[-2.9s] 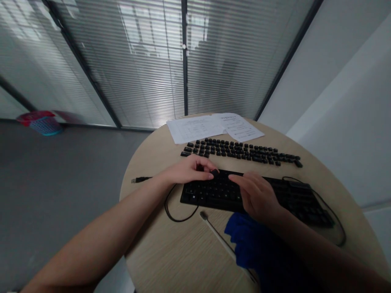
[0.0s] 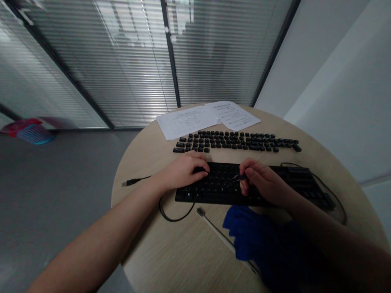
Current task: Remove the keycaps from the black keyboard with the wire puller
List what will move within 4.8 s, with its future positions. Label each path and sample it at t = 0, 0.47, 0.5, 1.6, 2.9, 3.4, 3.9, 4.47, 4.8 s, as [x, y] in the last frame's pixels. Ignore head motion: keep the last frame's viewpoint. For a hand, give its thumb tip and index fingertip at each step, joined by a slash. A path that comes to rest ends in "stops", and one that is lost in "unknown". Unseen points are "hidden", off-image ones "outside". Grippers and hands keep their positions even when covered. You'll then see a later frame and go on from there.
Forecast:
wire keycap puller: [243, 176] [239, 178] [239, 178] [235, 183] [237, 181] [230, 185] [248, 185] [246, 182] [245, 181]
black keycap: hidden hidden hidden hidden [214, 177] [209, 172] [208, 163] [219, 182] [226, 171]
left hand: [207, 173]/[209, 175] [207, 185]/[214, 178] [207, 185]/[214, 178] [207, 185]/[214, 178] [212, 181]/[215, 176] [210, 176]/[210, 173] [208, 168]/[210, 163] [218, 187]/[225, 184] [212, 173]/[216, 173]
right hand: [239, 169]/[241, 176] [230, 178]/[234, 183] [229, 178]/[233, 184] [223, 190]/[226, 194] [238, 183]/[229, 189] [233, 192]/[226, 199] [241, 187]/[226, 170] [223, 186]/[218, 181] [229, 172]/[225, 171]

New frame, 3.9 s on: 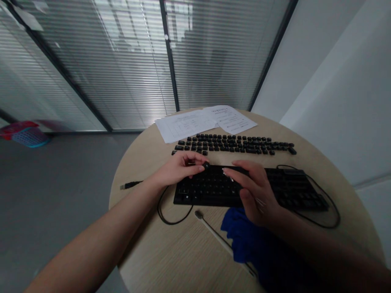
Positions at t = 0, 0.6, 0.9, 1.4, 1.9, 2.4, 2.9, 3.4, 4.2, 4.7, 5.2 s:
wire keycap puller: [244, 187] [243, 185] [242, 183] hidden hidden hidden [253, 147] [244, 172] [248, 180] [245, 178] [245, 183]
black keycap: [206, 165] [217, 184] [224, 173] [214, 155] [212, 153] stops
left hand: [206, 171]/[208, 165] [216, 189]/[223, 186] [210, 175]/[214, 175] [199, 176]/[199, 178] [199, 178]/[197, 181] [199, 177]/[197, 180] [199, 176]/[199, 178] [200, 174]/[198, 176] [214, 185]/[221, 179] [216, 194]/[224, 180] [216, 194]/[223, 180]
right hand: [238, 189]/[223, 173] [221, 188]/[216, 184] [227, 175]/[223, 174] [215, 157]/[214, 154] [212, 155]/[212, 152] [213, 155]/[212, 153] [237, 139]/[226, 147] [240, 172]/[239, 171] [240, 178]/[238, 186] [238, 177]/[238, 187] [233, 188]/[236, 194]

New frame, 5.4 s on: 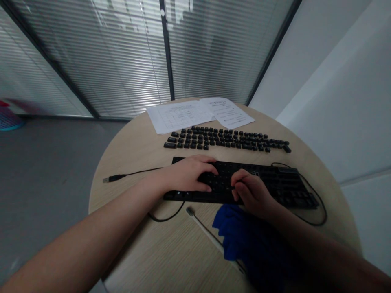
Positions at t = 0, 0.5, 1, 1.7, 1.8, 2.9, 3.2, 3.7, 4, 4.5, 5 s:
wire keycap puller: [242, 181] [244, 174] [240, 176] [248, 179] [252, 176] hidden hidden hidden hidden hidden hidden
black keycap: hidden [224, 176] [217, 172] [211, 156] [213, 161] [227, 153] [214, 149] stops
left hand: [209, 191]/[217, 177] [208, 190]/[216, 176] [216, 174]/[220, 172] [211, 162]/[214, 157] [213, 167]/[217, 163] [201, 173]/[199, 173] [198, 179]/[197, 179] [196, 177]/[197, 181] stops
right hand: [233, 182]/[232, 190] [250, 170]/[243, 176] [250, 177]/[238, 178] [255, 188]/[239, 183] [251, 183]/[237, 180] [228, 155]/[226, 152] [215, 151]/[213, 149] [213, 149]/[211, 147] [214, 148]/[211, 145] [214, 149]/[210, 147] [221, 140]/[215, 139]

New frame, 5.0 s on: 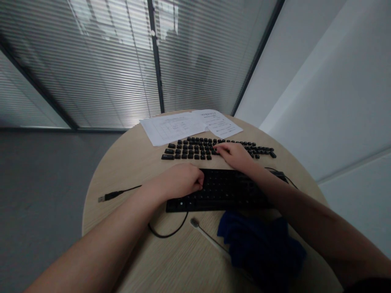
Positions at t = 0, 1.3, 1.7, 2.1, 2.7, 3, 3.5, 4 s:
wire keycap puller: hidden [242, 177] [242, 178] [243, 182] [240, 187] [241, 184] [238, 189] [248, 178]
right hand: [217, 150]/[212, 149] [234, 178]/[237, 185] [233, 181]/[237, 187] [234, 188]/[238, 192] [231, 194]/[235, 197] [231, 189]/[235, 193] [229, 196]/[235, 200] [248, 168]/[244, 181]

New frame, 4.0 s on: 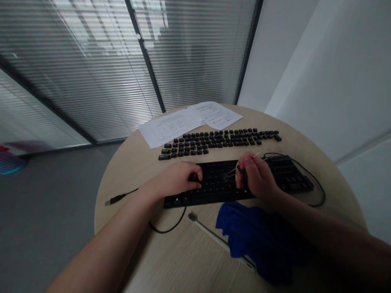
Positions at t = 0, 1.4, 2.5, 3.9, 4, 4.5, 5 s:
wire keycap puller: [241, 168] [231, 183] hidden hidden hidden [251, 155] [250, 171]
black keycap: [225, 177] [209, 172] [217, 178] [212, 150] stops
left hand: [197, 186]/[200, 182] [210, 178]/[207, 174] [220, 184]/[220, 186] [196, 168]/[198, 170] [196, 168]/[198, 170] [201, 173]/[202, 176] [209, 189]/[214, 188]
right hand: [239, 158]/[238, 172] [235, 189]/[230, 196] [221, 180]/[215, 175] [212, 152]/[211, 150] [212, 152]/[211, 149] [253, 130]/[242, 151] [250, 167]/[246, 169]

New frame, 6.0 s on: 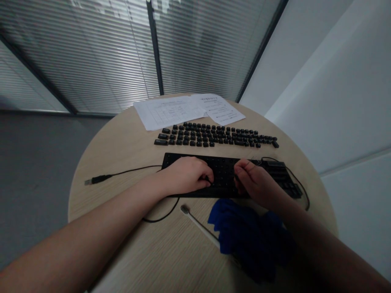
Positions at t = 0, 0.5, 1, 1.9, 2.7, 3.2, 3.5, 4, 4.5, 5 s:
wire keycap puller: [241, 173] [244, 179] [250, 175] [244, 179] hidden hidden hidden hidden hidden [259, 150]
black keycap: hidden hidden [231, 174] [219, 172] [222, 172] [225, 179] [234, 163] [218, 144] stops
left hand: [206, 184]/[211, 185] [206, 185]/[211, 184] [206, 183]/[210, 184] [220, 176]/[217, 173] [223, 178]/[224, 174] [225, 185]/[231, 184] [212, 169]/[218, 167] [203, 174]/[205, 176] stops
right hand: [234, 169]/[236, 177] [236, 176]/[237, 183] [251, 164]/[249, 173] [249, 184]/[244, 184] [246, 179]/[234, 177] [226, 182]/[224, 178] [234, 165]/[231, 163] [218, 148]/[216, 144] [217, 147]/[215, 144] [264, 132]/[243, 139]

